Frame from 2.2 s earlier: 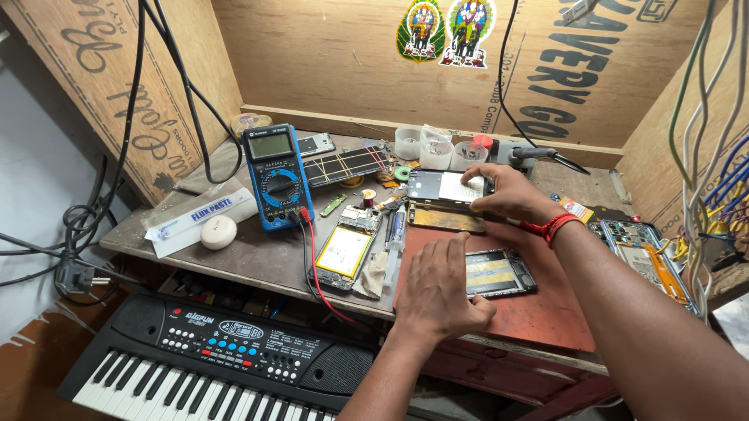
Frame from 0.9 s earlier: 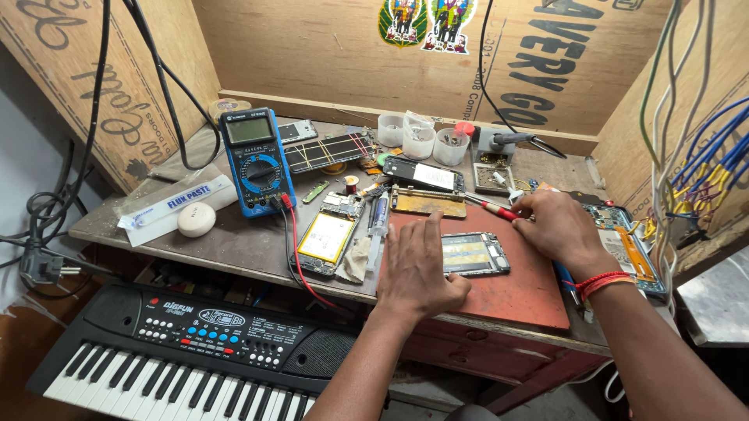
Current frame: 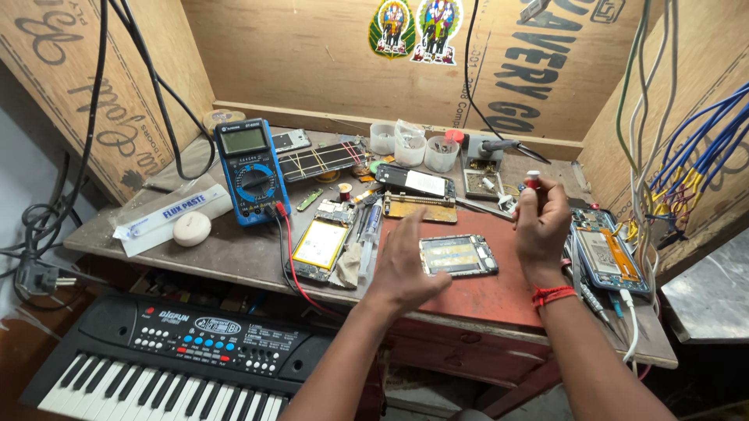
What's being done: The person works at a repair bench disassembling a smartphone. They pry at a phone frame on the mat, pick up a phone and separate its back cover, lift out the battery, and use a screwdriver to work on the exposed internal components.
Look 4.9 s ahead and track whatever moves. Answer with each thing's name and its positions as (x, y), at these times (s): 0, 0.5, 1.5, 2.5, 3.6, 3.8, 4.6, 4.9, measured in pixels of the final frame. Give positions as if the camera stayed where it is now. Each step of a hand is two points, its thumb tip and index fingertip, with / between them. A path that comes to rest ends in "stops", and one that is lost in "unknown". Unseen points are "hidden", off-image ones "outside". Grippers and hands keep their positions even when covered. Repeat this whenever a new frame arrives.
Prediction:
red screwdriver with white cap: (529, 189) (512, 195) (532, 188) (529, 190) (506, 197) (476, 196) (441, 212) (441, 211)
left hand: (441, 267)/(419, 205) (374, 207)/(393, 188) (434, 266)/(414, 247) (444, 280)/(408, 260) (418, 263)/(407, 254) (412, 261)/(406, 259) (402, 252)/(404, 261) (402, 251)/(402, 264)
right hand: (524, 189)/(524, 185) (504, 193)/(504, 193) (525, 182)/(517, 185) (525, 183)/(512, 189) (507, 192)/(508, 187) (467, 197)/(470, 190) (430, 216)/(435, 208) (430, 215)/(436, 210)

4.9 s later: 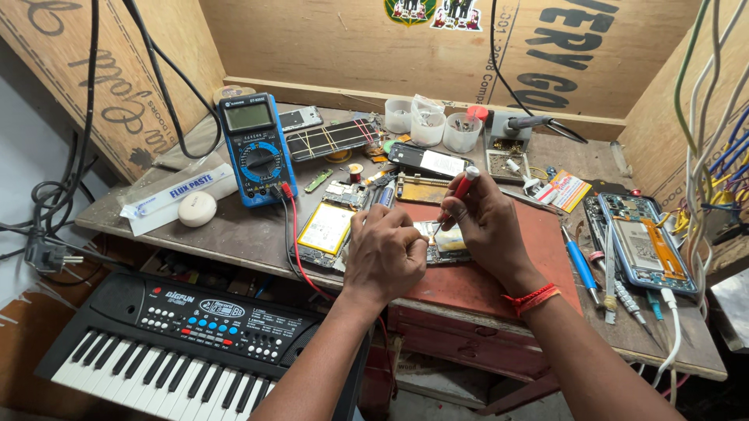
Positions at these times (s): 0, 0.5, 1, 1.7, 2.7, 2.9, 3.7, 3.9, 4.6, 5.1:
red screwdriver with white cap: (458, 195) (457, 194) (464, 194) (463, 195) (461, 193) (466, 191) (459, 197) (458, 196) (458, 211) (458, 212)
left hand: (414, 238)/(413, 252) (417, 239)/(415, 251) (417, 238)/(415, 251) (417, 238)/(416, 251) (417, 237)/(416, 250) (415, 236)/(415, 248) (393, 225)/(401, 188) (395, 227)/(403, 188) (399, 230)/(407, 190) (400, 232)/(409, 189)
right hand: (446, 200)/(453, 195) (444, 202)/(451, 198) (451, 199)/(458, 194) (449, 201)/(457, 196) (448, 200)/(454, 196) (453, 193)/(459, 189) (446, 202)/(450, 194) (447, 202)/(451, 193) (452, 213)/(445, 206) (449, 216)/(441, 206)

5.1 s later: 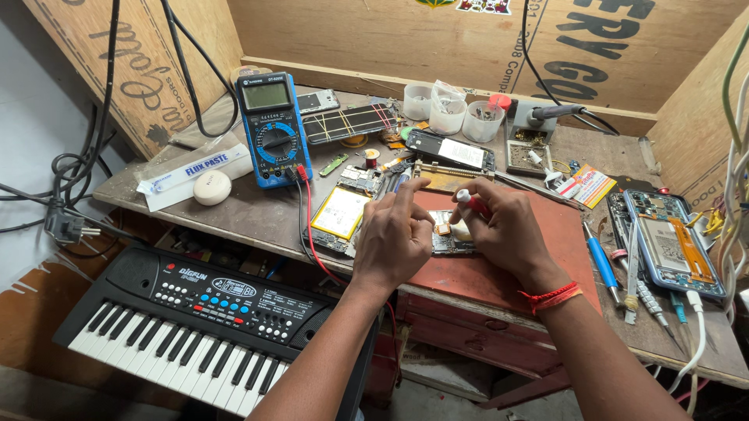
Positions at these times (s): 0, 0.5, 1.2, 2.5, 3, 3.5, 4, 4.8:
red screwdriver with white cap: (474, 203) (475, 202) (473, 215) (482, 206) (467, 223) (476, 220) (478, 229) (470, 227)
left hand: (414, 221)/(426, 178) (433, 223)/(435, 189) (423, 220)/(423, 184) (423, 221)/(423, 185) (427, 223)/(425, 184) (421, 223)/(424, 184) (415, 220)/(429, 185) (410, 218)/(426, 182)
right hand: (464, 207)/(457, 196) (462, 207)/(457, 193) (467, 220)/(458, 210) (471, 215)/(460, 210) (446, 223)/(445, 199) (463, 217)/(453, 190) (469, 226)/(452, 198) (468, 229)/(443, 211)

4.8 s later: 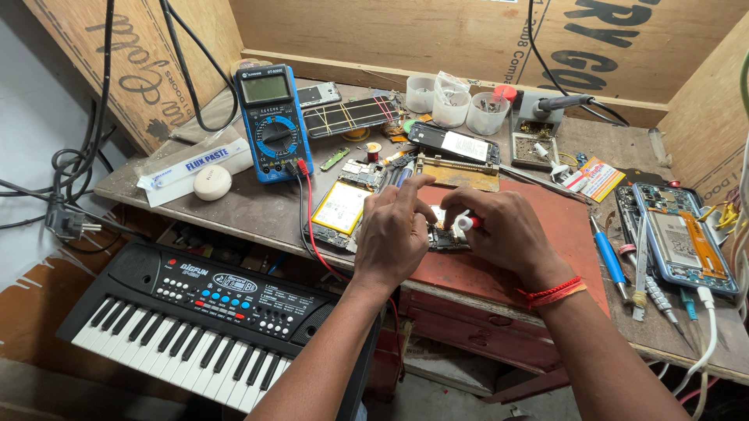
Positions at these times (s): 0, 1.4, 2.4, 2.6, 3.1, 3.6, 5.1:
red screwdriver with white cap: (474, 222) (500, 207) (525, 199) (547, 200) (534, 201) (493, 218) (504, 205)
opened phone frame with yellow-striped battery bay: (449, 234) (464, 227) (471, 227) (474, 226) (471, 227) (458, 231) (467, 226)
left hand: (413, 212)/(429, 176) (419, 214)/(439, 174) (429, 219)/(458, 184) (428, 218)/(458, 190) (417, 214)/(433, 176) (413, 214)/(423, 168) (437, 227)/(432, 183)
right hand: (472, 224)/(446, 206) (498, 202)/(474, 187) (519, 183)/(501, 173) (532, 180)/(516, 167) (514, 172)/(490, 191) (457, 215)/(461, 215) (470, 192)/(475, 182)

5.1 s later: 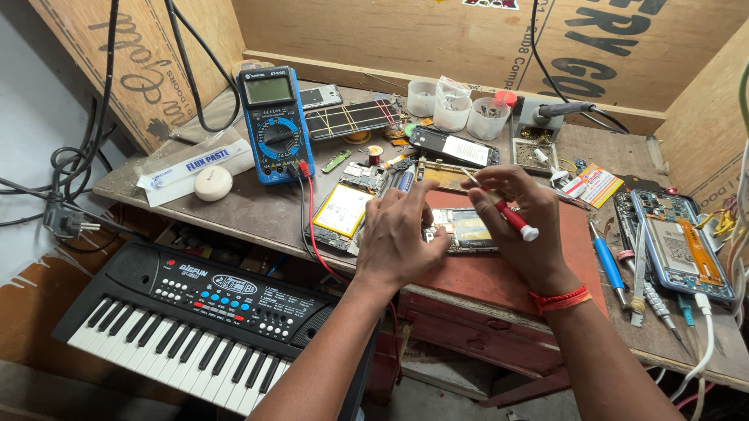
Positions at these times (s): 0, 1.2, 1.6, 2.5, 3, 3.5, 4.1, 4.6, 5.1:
red screwdriver with white cap: (504, 209) (508, 207) (483, 224) (482, 222) (501, 188) (471, 181) (493, 155) (469, 149) (456, 142)
opened phone frame with yellow-striped battery bay: (467, 230) (469, 230) (456, 235) (452, 235) (466, 231) stops
small metal shield plate: hidden hidden (441, 227) (443, 229) (459, 196) (436, 198) stops
left hand: (437, 231)/(433, 187) (446, 229)/(445, 225) (415, 212)/(424, 191) (415, 214)/(419, 183) (414, 213)/(419, 183) (412, 211)/(419, 182) (409, 214)/(417, 177) stops
right hand: (471, 196)/(476, 187) (474, 186)/(474, 188) (455, 226)/(455, 216) (453, 233)/(457, 219) (467, 194)/(476, 184) (451, 177)/(452, 170) (482, 160)/(480, 165) (458, 159)/(483, 111) (451, 152)/(469, 103)

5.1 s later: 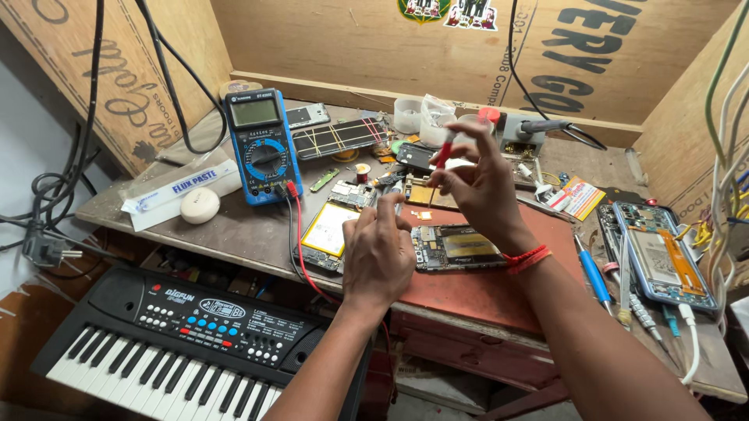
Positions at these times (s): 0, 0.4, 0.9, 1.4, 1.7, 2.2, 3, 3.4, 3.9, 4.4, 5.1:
red screwdriver with white cap: (442, 159) (438, 163) (430, 177) (426, 176) (427, 176) (427, 176) (426, 179) stops
right hand: (437, 168)/(453, 121) (429, 180)/(446, 134) (425, 192)/(443, 145) (421, 193)/(438, 145) (420, 192)/(438, 143) (424, 187)/(438, 146) (426, 189)/(439, 151) (425, 191)/(437, 153) (419, 194)/(431, 158) stops

